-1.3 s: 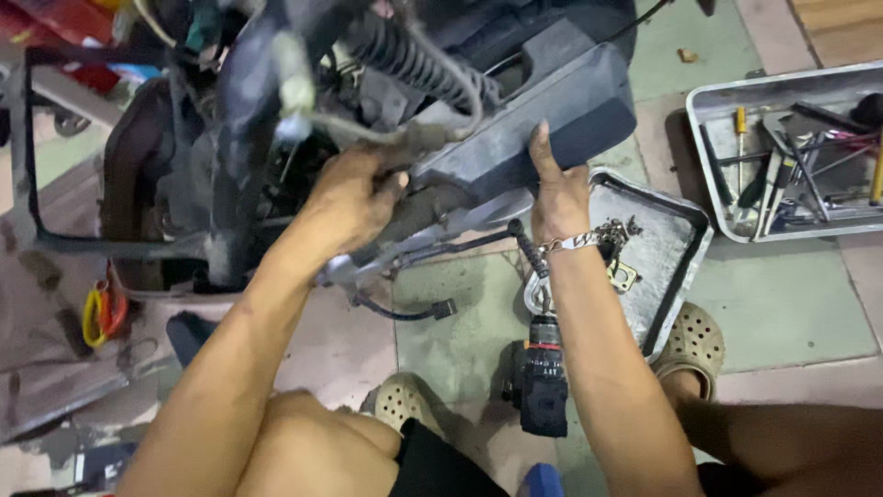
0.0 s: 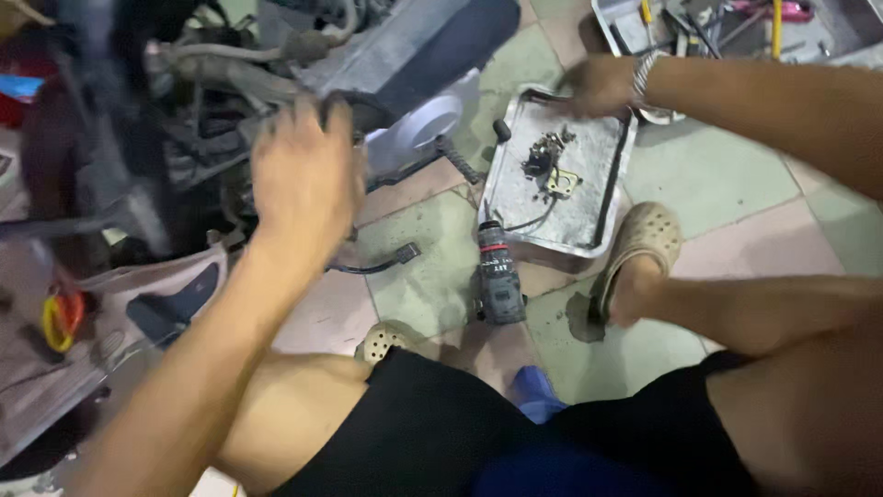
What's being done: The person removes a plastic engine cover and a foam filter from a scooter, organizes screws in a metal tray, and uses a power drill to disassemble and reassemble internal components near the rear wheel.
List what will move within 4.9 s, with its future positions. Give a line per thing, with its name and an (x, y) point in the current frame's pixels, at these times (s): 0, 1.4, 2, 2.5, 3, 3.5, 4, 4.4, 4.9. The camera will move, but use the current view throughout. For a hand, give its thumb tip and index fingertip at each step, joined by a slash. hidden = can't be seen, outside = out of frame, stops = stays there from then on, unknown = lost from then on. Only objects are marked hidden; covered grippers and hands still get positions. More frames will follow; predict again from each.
cordless power drill with red ring: (498, 276) (525, 305) (533, 304) (539, 303) (540, 302) (540, 309) (543, 308) (544, 314) (548, 300)
fuel level sender with metal plate and float: (552, 174) (530, 192) (559, 206) stops
left hand: (353, 164)/(333, 125) (519, 193)/(512, 168) (524, 182)/(524, 172) (523, 164)/(526, 155) (529, 170)/(529, 163) (533, 157)/(529, 136) (498, 179)/(497, 171) (532, 181)/(526, 172) (527, 180)/(522, 171)
right hand: (551, 120)/(548, 95) (534, 322)/(518, 295) (535, 319)/(525, 291) (537, 319)/(528, 289) (539, 322)/(528, 288) (544, 328)/(533, 291) (550, 333)/(534, 294) (547, 336)/(535, 298) (544, 317)/(535, 287)

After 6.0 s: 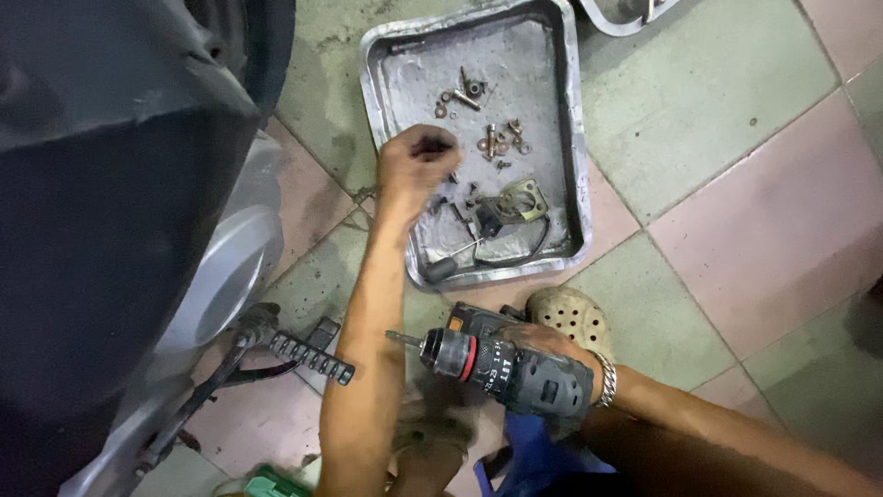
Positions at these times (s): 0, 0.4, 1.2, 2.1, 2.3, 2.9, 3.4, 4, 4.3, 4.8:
cordless power drill with red ring: (517, 373) (518, 367) (514, 341) (392, 445) (383, 424) (375, 427) (266, 390) (263, 395) (247, 404) (236, 406)
small metal screw: hidden hidden hidden outside outside (5, 461) hidden hidden hidden hidden
left hand: (454, 160)/(452, 151) (416, 192)/(432, 191) (428, 224)/(438, 210) outside/(7, 468) outside outside/(53, 446) outside outside outside outside
right hand: (523, 398)/(503, 358) (522, 394)/(504, 359) (540, 402)/(517, 362) outside/(369, 463) (369, 491)/(352, 453) (355, 463)/(350, 430) (277, 453)/(266, 432) (264, 455)/(258, 429) (250, 459)/(241, 443) (250, 453)/(234, 437)

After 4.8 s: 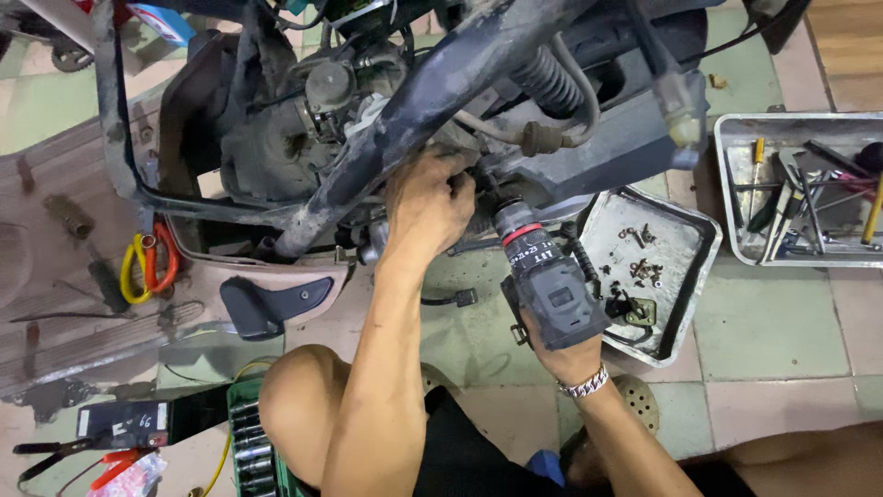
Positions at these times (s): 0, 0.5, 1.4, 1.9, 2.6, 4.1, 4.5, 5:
cordless power drill with red ring: (548, 277) (530, 275) (659, 357) (655, 360) (669, 278) (690, 271) outside (781, 288)
left hand: (465, 178)/(472, 157) (445, 214)/(448, 200) (594, 263)/(598, 260) (605, 243)/(603, 252) (619, 202)/(600, 111) (598, 221)/(577, 169) (710, 258)/(709, 227) (711, 150)/(718, 149)
right hand: (523, 308)/(532, 292) (526, 312)/(530, 296) (620, 392)/(627, 371) (615, 395)/(619, 375) (627, 320)/(634, 302) (635, 312)/(646, 294) (858, 417)/(851, 385) (745, 325)/(750, 299)

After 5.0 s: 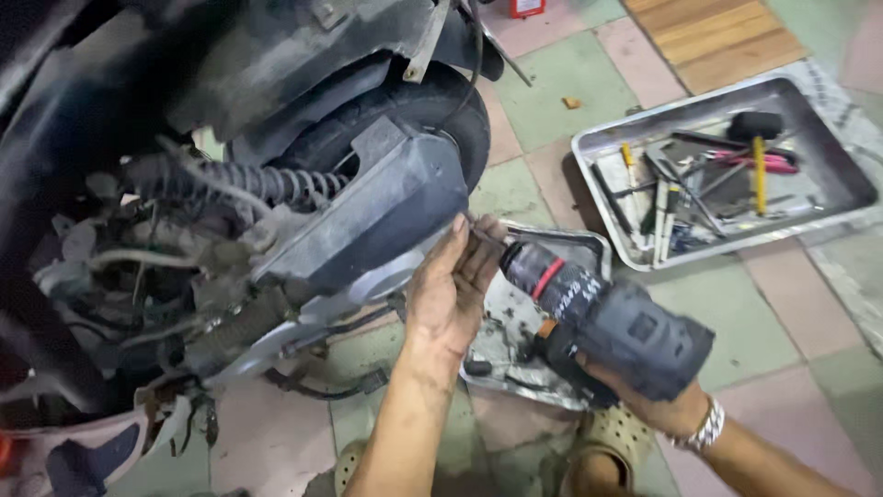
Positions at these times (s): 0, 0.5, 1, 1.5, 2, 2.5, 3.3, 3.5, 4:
cordless power drill with red ring: (607, 320) (584, 344) (558, 313) (535, 296) (526, 282) (652, 308) (708, 372) (711, 378) (706, 370)
small metal screw: (469, 228) (486, 231) (458, 210) (444, 193) (446, 189) (441, 177) stops
left hand: (456, 225)/(470, 220) (475, 223)/(485, 227) (458, 235)/(394, 155) (453, 236)/(402, 161) (454, 241)/(399, 164) (458, 223)/(411, 157) (546, 300)/(545, 290) (547, 299)/(545, 287) (561, 301)/(557, 291)
right hand: (585, 366)/(586, 337) (567, 365)/(571, 340) (542, 350)/(548, 329) (522, 327)/(527, 309) (512, 311)/(514, 294) (609, 331)/(610, 312) (660, 394)/(666, 372) (658, 392)/(663, 377) (652, 391)/(660, 371)

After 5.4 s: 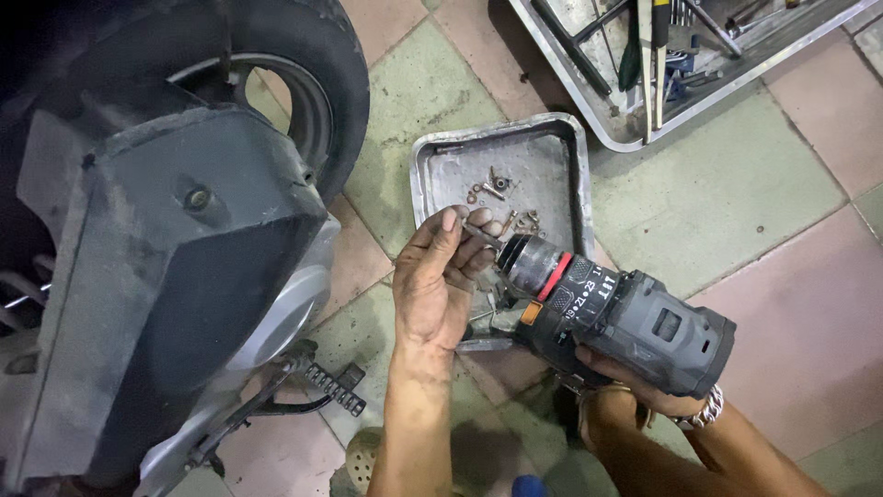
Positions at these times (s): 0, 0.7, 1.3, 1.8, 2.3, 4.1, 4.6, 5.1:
cordless power drill with red ring: (621, 315) (455, 327) (430, 310) (427, 292) (515, 295) (634, 295) (566, 322) (504, 347)
small metal screw: (462, 221) (287, 208) (274, 201) (276, 195) hidden hidden hidden hidden
small metal screw: hidden hidden hidden hidden hidden (481, 237) (414, 252) (392, 245)
left hand: (444, 222)/(462, 211) (313, 258)/(317, 206) (295, 262)/(323, 214) (303, 257)/(340, 213) (167, 310)/(195, 220) (483, 226)/(476, 221) (407, 261)/(414, 261) (386, 256)/(402, 256)
right hand: (588, 360)/(580, 332) (468, 382)/(464, 298) (444, 360)/(437, 280) (435, 344)/(432, 274) (513, 325)/(517, 274) (670, 347)/(664, 313) unknown

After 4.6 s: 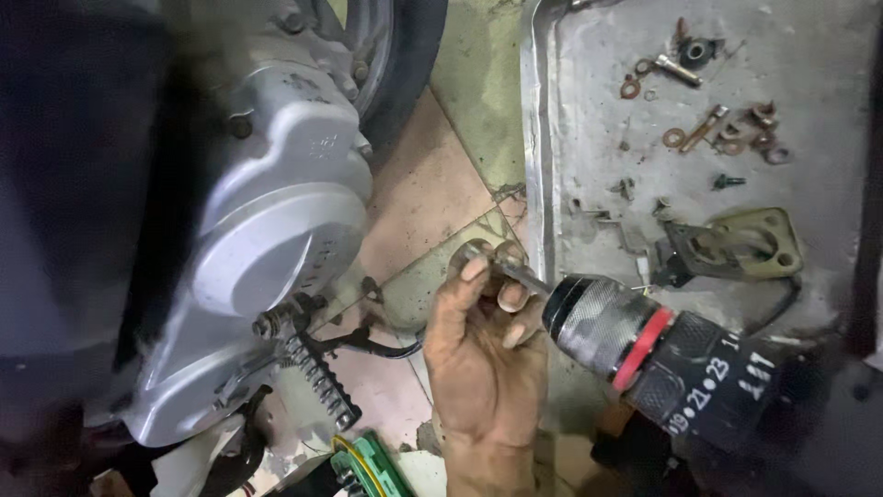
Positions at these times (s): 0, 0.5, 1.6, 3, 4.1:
cordless power drill with red ring: (816, 414) (653, 432) (426, 423) outside outside
small metal screw: (476, 253) (431, 249) hidden hidden hidden
left hand: (463, 271)/(478, 268) (421, 274)/(453, 272) (249, 208)/(308, 128) outside/(210, 335) unknown

